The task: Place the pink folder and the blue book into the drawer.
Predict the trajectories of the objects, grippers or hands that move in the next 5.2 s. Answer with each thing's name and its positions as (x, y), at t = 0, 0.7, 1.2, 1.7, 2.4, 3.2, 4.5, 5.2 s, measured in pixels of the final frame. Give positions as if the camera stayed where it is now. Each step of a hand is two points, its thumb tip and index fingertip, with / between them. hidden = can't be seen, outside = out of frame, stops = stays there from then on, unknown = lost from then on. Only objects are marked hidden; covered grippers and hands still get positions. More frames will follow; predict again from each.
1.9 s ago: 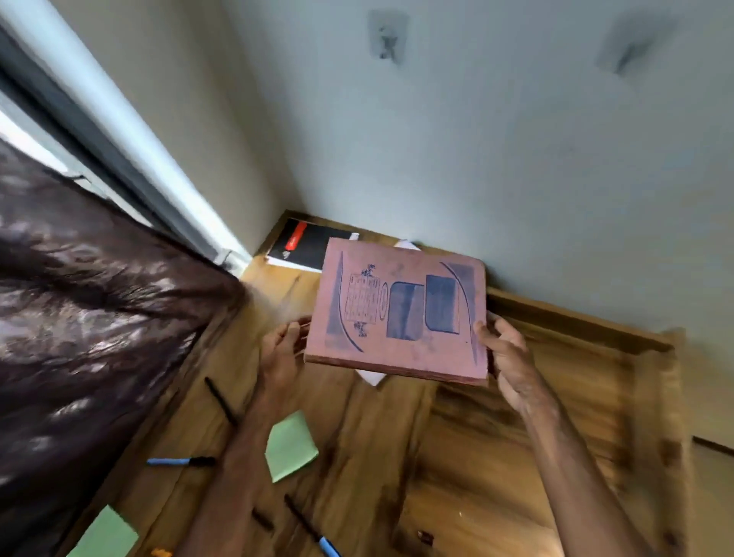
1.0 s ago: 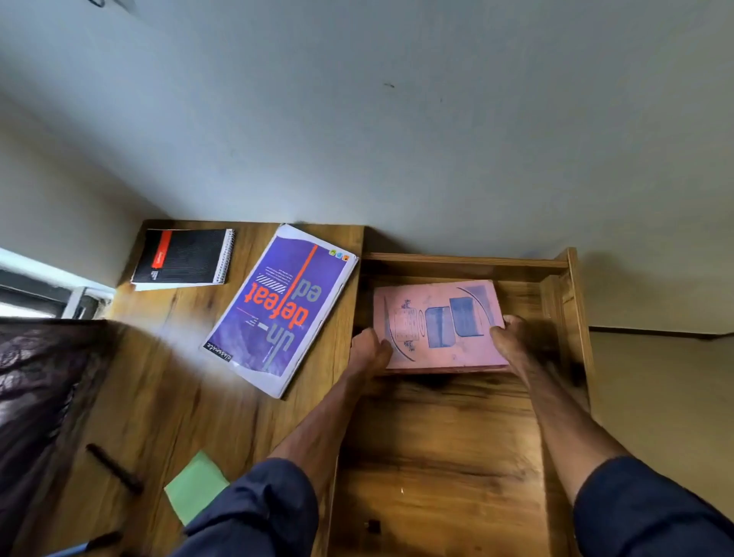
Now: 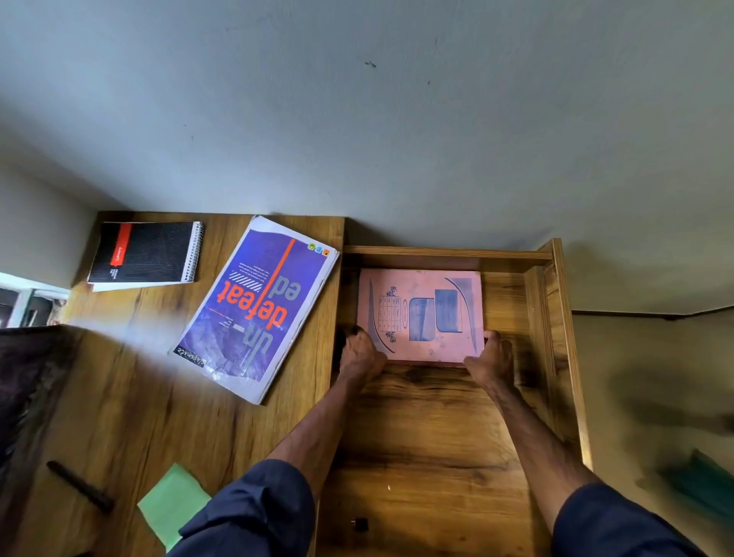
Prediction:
blue-purple book: (256, 308) (256, 308) (252, 311) (259, 316) (290, 342) (433, 336) (428, 319) (427, 316)
left hand: (376, 357)/(370, 345) (303, 348)/(307, 341) (223, 379)/(199, 366) (216, 378)/(201, 353) (219, 381)/(222, 354) (363, 346)/(356, 329) (387, 348)/(364, 327) (382, 346)/(363, 324)
right hand: (468, 363)/(488, 336) (347, 323)/(348, 304) (271, 313)/(290, 276) (291, 322)/(333, 261) (345, 342)/(353, 316) (491, 351)/(500, 335) (477, 346)/(498, 328) (476, 342)/(498, 324)

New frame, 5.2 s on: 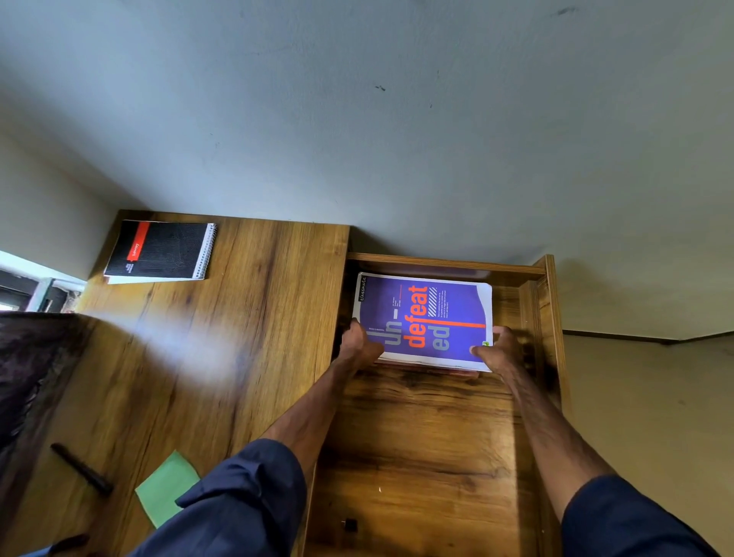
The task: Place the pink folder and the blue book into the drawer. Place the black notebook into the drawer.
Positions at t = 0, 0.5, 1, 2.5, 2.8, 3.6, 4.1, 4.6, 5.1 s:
black spiral notebook: (159, 250) (159, 250) (159, 250) (161, 250) (200, 266) (271, 320) (277, 319) (277, 323) (407, 358)
left hand: (380, 349)/(362, 327) (380, 355)/(360, 331) (383, 362)/(361, 331) (191, 367)/(157, 336) (193, 367)/(158, 336) (212, 349)/(197, 347) (199, 337)/(204, 321) (199, 346)/(205, 329) (339, 366)/(339, 350)
right hand: (469, 350)/(492, 334) (468, 353)/(492, 335) (467, 358)/(489, 337) (188, 302)/(179, 266) (197, 330)/(201, 319) (235, 363)/(228, 339) (289, 318)/(313, 284) (309, 316)/(318, 302) (442, 371)/(447, 361)

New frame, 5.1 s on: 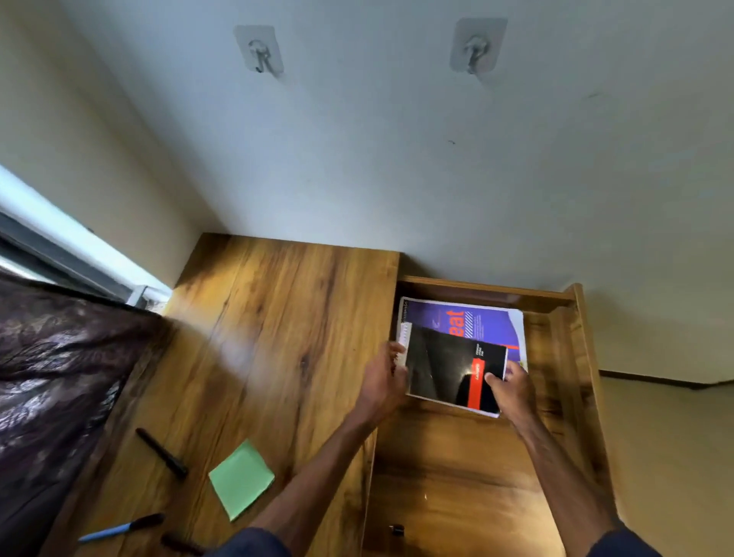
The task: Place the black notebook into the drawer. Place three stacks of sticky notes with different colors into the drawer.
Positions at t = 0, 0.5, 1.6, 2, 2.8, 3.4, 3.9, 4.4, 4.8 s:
black spiral notebook: (452, 370) (457, 422) (447, 420) (449, 419) (450, 417) (446, 410) stops
green sticky note pad: (241, 479) (241, 479) (241, 479) (241, 479) (241, 479) (241, 479) (241, 479) (233, 484) (208, 491)
left hand: (401, 365)/(400, 351) (420, 429)/(418, 410) (414, 434)/(414, 411) (416, 440)/(413, 414) (424, 474)/(428, 454) (310, 552)/(317, 529) outside/(223, 541) outside/(227, 540) outside/(201, 553)
right hand: (487, 378)/(491, 371) (501, 423)/(500, 420) (493, 437)/(499, 424) (496, 455)/(502, 435) (474, 494)/(468, 479) (356, 516)/(345, 512) (254, 523)/(251, 500) (232, 515)/(221, 456) (208, 501)/(208, 485)

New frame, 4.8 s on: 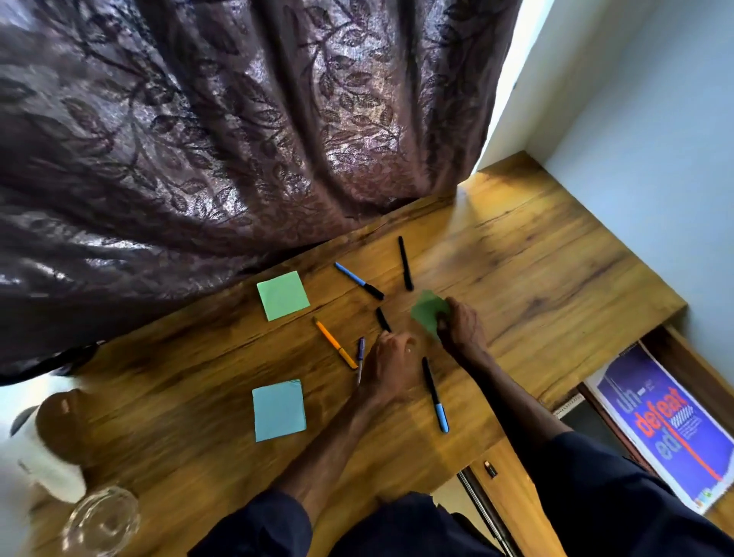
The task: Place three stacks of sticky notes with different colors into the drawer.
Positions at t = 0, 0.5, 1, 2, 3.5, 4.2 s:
green sticky note pad: (430, 312) (365, 362) (398, 383) (632, 535) (660, 534) (656, 529)
blue sticky note pad: (279, 410) (288, 407) (309, 400) (618, 512) (634, 551) outside
left hand: (407, 347)/(415, 340) (290, 417)/(283, 375) (305, 391)/(294, 375) (620, 500)/(620, 495) (643, 538)/(645, 533) (626, 541)/(629, 538)
right hand: (443, 317)/(444, 309) (374, 370)/(377, 365) (412, 401)/(406, 393) outside outside/(702, 550) outside

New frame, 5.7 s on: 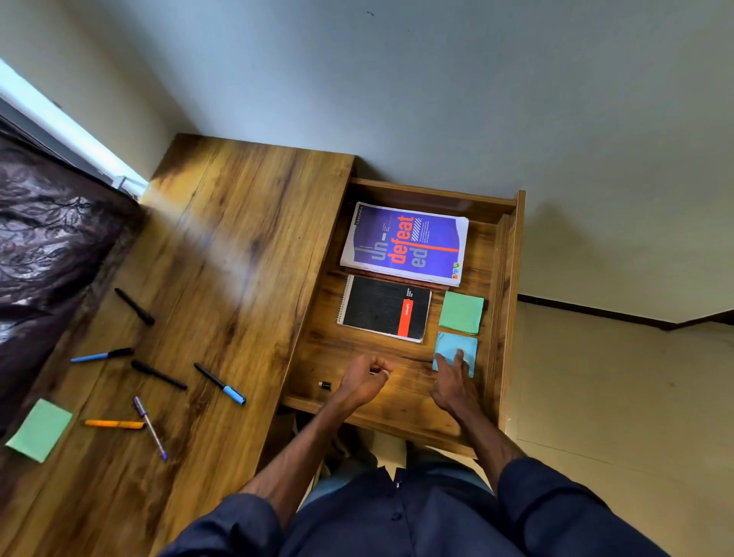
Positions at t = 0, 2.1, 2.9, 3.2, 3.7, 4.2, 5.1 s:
green sticky note pad: (39, 430) (66, 429) (249, 310) (353, 319) (434, 388) (437, 403) (446, 404)
left hand: (385, 372)/(391, 370) (9, 455)/(7, 455) (213, 335)/(219, 334) (321, 339)/(323, 344) (376, 366)/(379, 377) (388, 372)/(390, 377) (391, 384)/(394, 388)
right hand: (439, 385)/(438, 354) (134, 398)/(118, 397) (253, 320)/(261, 317) (366, 329)/(372, 324) (446, 391)/(454, 390) (445, 395)/(454, 383) (443, 426)/(431, 399)

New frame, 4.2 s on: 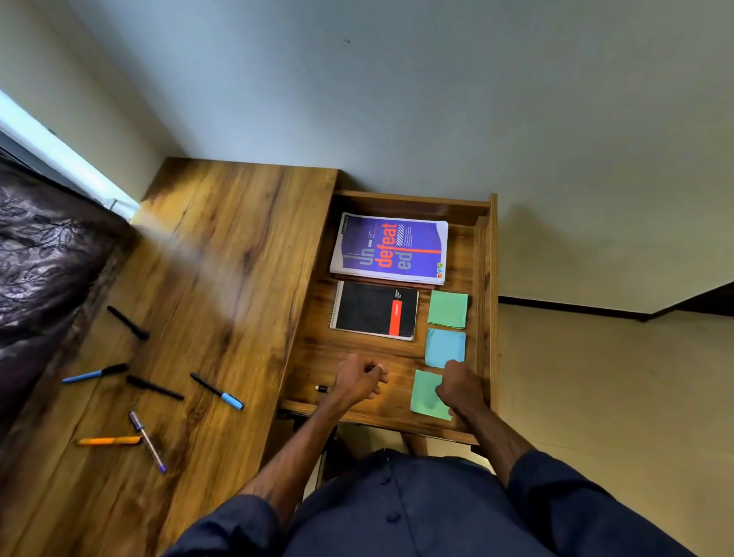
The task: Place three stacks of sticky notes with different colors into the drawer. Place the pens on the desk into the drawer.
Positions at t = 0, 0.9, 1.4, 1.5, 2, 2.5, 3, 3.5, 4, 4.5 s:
black pen with blue cap: (217, 390) (217, 390) (217, 390) (217, 390) (217, 390) (200, 391) (206, 378) (240, 349) (337, 354) (327, 373)
black pen: (155, 387) (155, 387) (155, 387) (155, 387) (155, 387) (155, 387) (172, 388) (212, 373) (310, 358) (306, 371)
left hand: (382, 365)/(384, 370) (386, 376)/(389, 380) (372, 372)/(376, 377) (361, 369)/(366, 374) (241, 391)/(252, 387) (164, 442)/(170, 440) (138, 371)/(132, 383) (192, 368)/(184, 371) (296, 350)/(291, 352) (295, 360)/(289, 364)
right hand: (438, 385)/(446, 373) (438, 415)/(426, 391) (413, 370)/(405, 363) (393, 362)/(384, 360) (264, 376)/(257, 375) (201, 409)/(214, 393) (202, 379)/(204, 377) (231, 340)/(236, 342) (338, 362)/(338, 356) (337, 368)/(335, 373)

